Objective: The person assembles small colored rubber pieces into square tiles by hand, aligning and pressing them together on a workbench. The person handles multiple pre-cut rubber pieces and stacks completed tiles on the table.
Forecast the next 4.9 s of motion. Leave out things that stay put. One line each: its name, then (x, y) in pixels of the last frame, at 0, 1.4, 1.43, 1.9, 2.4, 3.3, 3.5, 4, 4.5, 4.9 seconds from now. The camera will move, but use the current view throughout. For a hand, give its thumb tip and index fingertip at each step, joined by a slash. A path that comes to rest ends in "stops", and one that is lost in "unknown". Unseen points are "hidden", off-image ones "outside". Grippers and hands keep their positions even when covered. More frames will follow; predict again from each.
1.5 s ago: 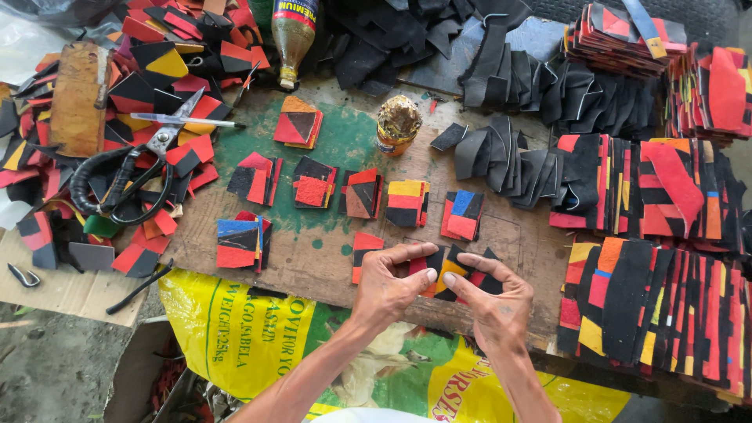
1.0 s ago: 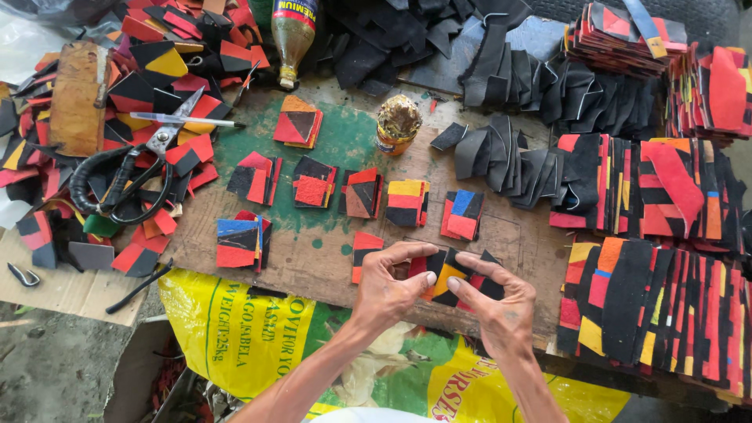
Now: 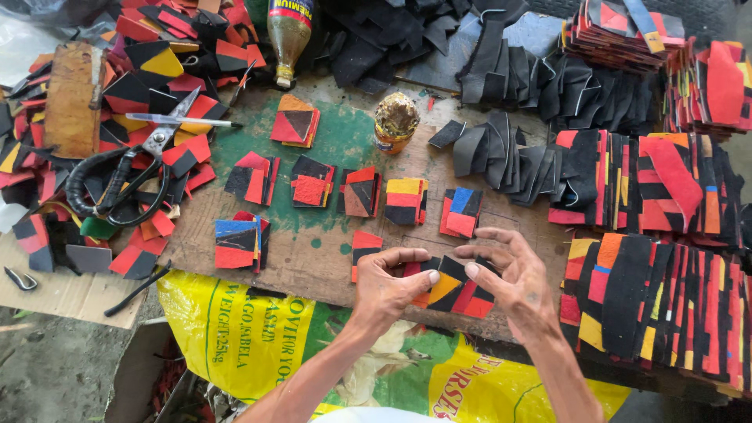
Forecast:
patchwork rubber strip with yellow triangle: (450, 288) (448, 297) (449, 294) (455, 281) (467, 284) (470, 286) (470, 283) (504, 273) (490, 278) (485, 279)
red rubber tile with black band: (364, 251) (364, 251) (364, 251) (364, 251) (364, 251) (364, 251) (364, 251) (367, 259) (384, 257) (418, 259)
left hand: (435, 275)/(429, 257) (433, 276)/(432, 259) (430, 274)/(430, 258) (429, 263)/(429, 250) (436, 266)/(432, 255) (437, 283)/(430, 265) (439, 280)/(435, 268) (365, 241)/(354, 221) (381, 267)/(370, 233) (418, 273)/(420, 249)
right hand: (468, 269)/(478, 233) (452, 281)/(460, 238) (462, 275)/(466, 237) (468, 284)/(470, 260) (451, 271)/(475, 259) (453, 291)/(464, 283) (448, 293)/(470, 274) (488, 283)/(500, 267) (461, 284)/(478, 266) (457, 284)/(467, 266)

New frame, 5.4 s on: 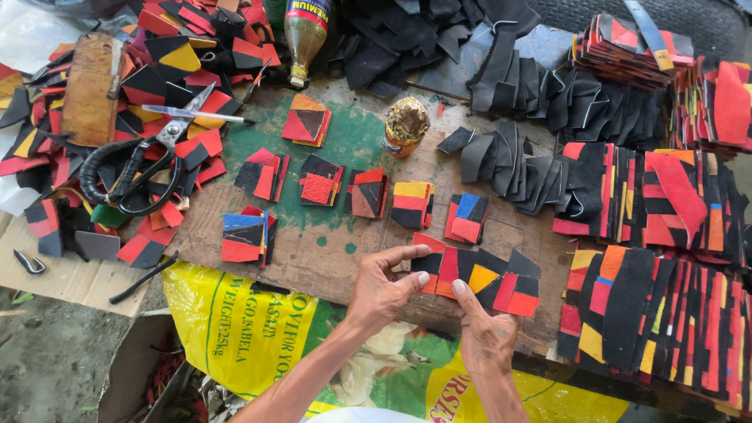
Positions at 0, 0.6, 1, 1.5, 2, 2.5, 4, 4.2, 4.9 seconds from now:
patchwork rubber strip with yellow triangle: (488, 281) (487, 281) (486, 281) (486, 282) (486, 281) (483, 282) (470, 308) stops
right hand: (460, 284)/(476, 265) (458, 286)/(476, 265) (458, 285)/(475, 264) (457, 284)/(477, 265) (444, 287)/(466, 265) (441, 286)/(459, 270) (446, 290)/(447, 244) (446, 289)/(448, 246) (446, 280)/(451, 244)

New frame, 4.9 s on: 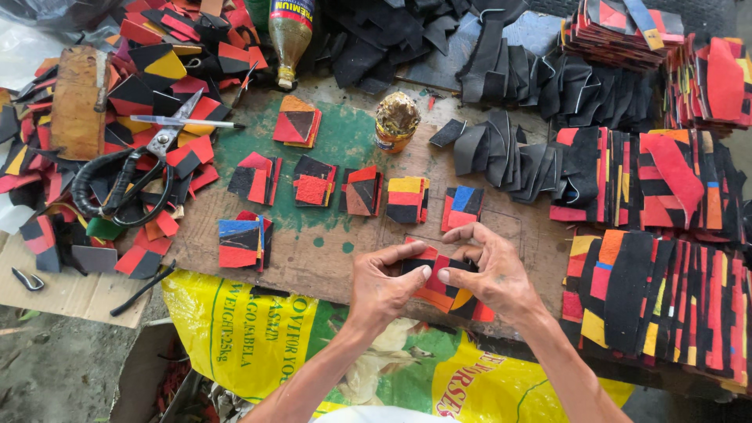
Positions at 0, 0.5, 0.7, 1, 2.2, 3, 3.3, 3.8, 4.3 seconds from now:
patchwork rubber strip with yellow triangle: (464, 300) (462, 300) (462, 300) (459, 301) (435, 285) (458, 284) (453, 279) (450, 291) (391, 295)
red rubber tile with black band: (418, 267) (419, 270) (418, 270) (418, 270) (394, 267) (406, 266) (408, 262) (401, 277) (343, 275)
left hand: (428, 271)/(425, 248) (425, 263)/(420, 246) (425, 263)/(418, 246) (425, 265)/(420, 248) (407, 267)/(409, 251) (396, 284)/(397, 263) (402, 278)/(400, 258) (404, 293)/(403, 267) (348, 285)/(350, 265)
right hand: (441, 276)/(445, 240) (438, 273)/(444, 250) (438, 273)/(443, 254) (439, 275)/(442, 254) (439, 268)/(445, 232) (414, 303)/(419, 274) (444, 321)/(451, 286) (417, 329)/(431, 291) (493, 306)/(497, 287)

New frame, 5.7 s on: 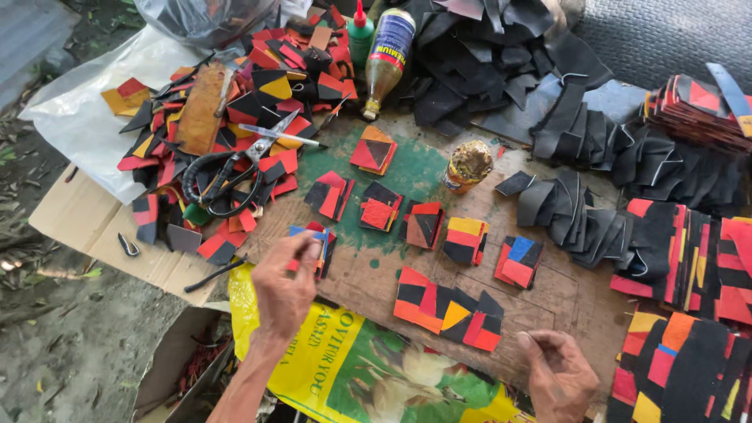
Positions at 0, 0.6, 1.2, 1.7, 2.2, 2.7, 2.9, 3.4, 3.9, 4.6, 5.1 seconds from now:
yellow, red and black striped tile: (464, 240) (464, 240) (467, 218) (477, 231) (488, 246) (468, 280) (453, 283) (469, 267) (478, 288) stops
red and black diagonal-patterned tile: hidden hidden hidden (442, 230) (442, 230) (441, 232) (442, 231) (418, 226) (435, 286) stops
left hand: (313, 246)/(310, 234) (474, 266)/(500, 245) (427, 254)/(445, 232) (427, 225)/(449, 200) (451, 238)/(455, 204) (427, 244)/(428, 236) (438, 257)/(427, 243) (417, 219)/(418, 203) (436, 292)/(434, 260) (442, 293)/(442, 259) (442, 292)/(433, 243)
right hand: (527, 336)/(533, 333) (525, 284)/(533, 263) (491, 275)/(495, 249) (459, 262)/(449, 234) (477, 256)/(490, 241) (464, 301)/(464, 287) (447, 296)/(446, 277) (461, 280)/(465, 260) (475, 303)/(474, 287) (474, 301)/(469, 287) (473, 303)/(467, 290)

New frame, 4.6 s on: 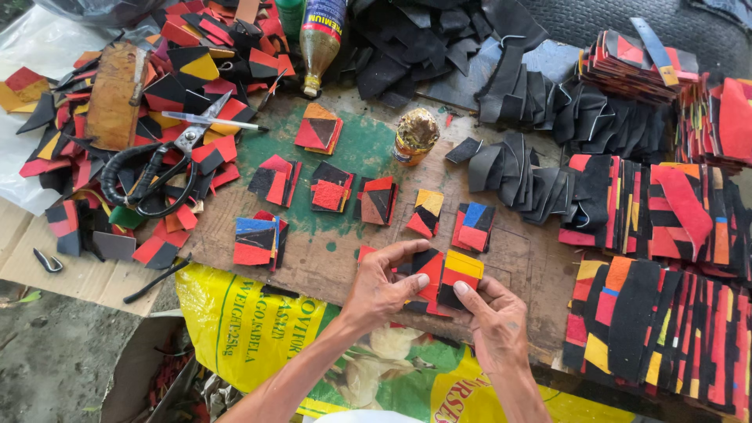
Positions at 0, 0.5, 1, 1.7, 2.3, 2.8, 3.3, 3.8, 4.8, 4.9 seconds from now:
yellow, red and black striped tile: (461, 278) (458, 280) (472, 275) (467, 275) (467, 274) (465, 275) (464, 276) (465, 278) (438, 278) (438, 278)
red and black diagonal-patterned tile: (425, 274) (425, 272) (405, 267) (428, 262) (434, 265) (431, 269) (431, 271) (431, 272) (406, 272) (405, 273)
left hand: (429, 279)/(428, 244) (428, 278)/(419, 227) (416, 273)/(409, 227) (431, 277)/(430, 247) (418, 256)/(417, 229) (428, 280)/(428, 243) (427, 282)/(426, 241) (364, 235)/(405, 226) (338, 242)/(386, 234) (345, 243)/(386, 233)
right hand: (462, 286)/(457, 272) (460, 288)/(454, 275) (474, 283)/(471, 271) (469, 282)/(465, 272) (468, 280)/(464, 266) (467, 282)/(462, 269) (465, 284)/(460, 273) (520, 267)/(467, 274) (492, 264)/(443, 273) (491, 265)/(444, 273)

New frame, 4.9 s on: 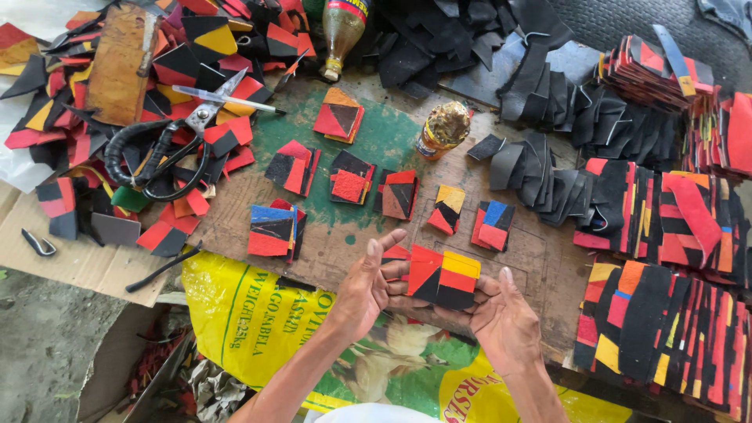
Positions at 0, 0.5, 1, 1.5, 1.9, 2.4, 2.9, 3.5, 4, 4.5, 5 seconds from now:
yellow, red and black striped tile: (457, 281) (466, 274) (471, 278) (472, 280) (473, 278) (473, 278) (476, 279) (476, 285) (476, 288) (473, 290) (473, 293)
red and black diagonal-patterned tile: (424, 274) (434, 270) (438, 273) (437, 274) (439, 273) (440, 272) (442, 273) (444, 278) (442, 281) stops
left hand: (368, 241)/(403, 232) (403, 249)/(431, 248) (426, 262)/(440, 254) (441, 292)/(438, 250) (444, 295)/(441, 249) (440, 284)/(441, 247) (446, 295)/(443, 248) (448, 297)/(449, 254) (450, 291)/(449, 257) stops
right hand: (510, 270)/(461, 275) (473, 294)/(478, 260) (480, 291)/(467, 277) (462, 303)/(465, 277) (460, 307)/(467, 271) (506, 302)/(500, 256) (464, 302)/(476, 272) (460, 308)/(470, 275) (461, 302)/(471, 277) stops

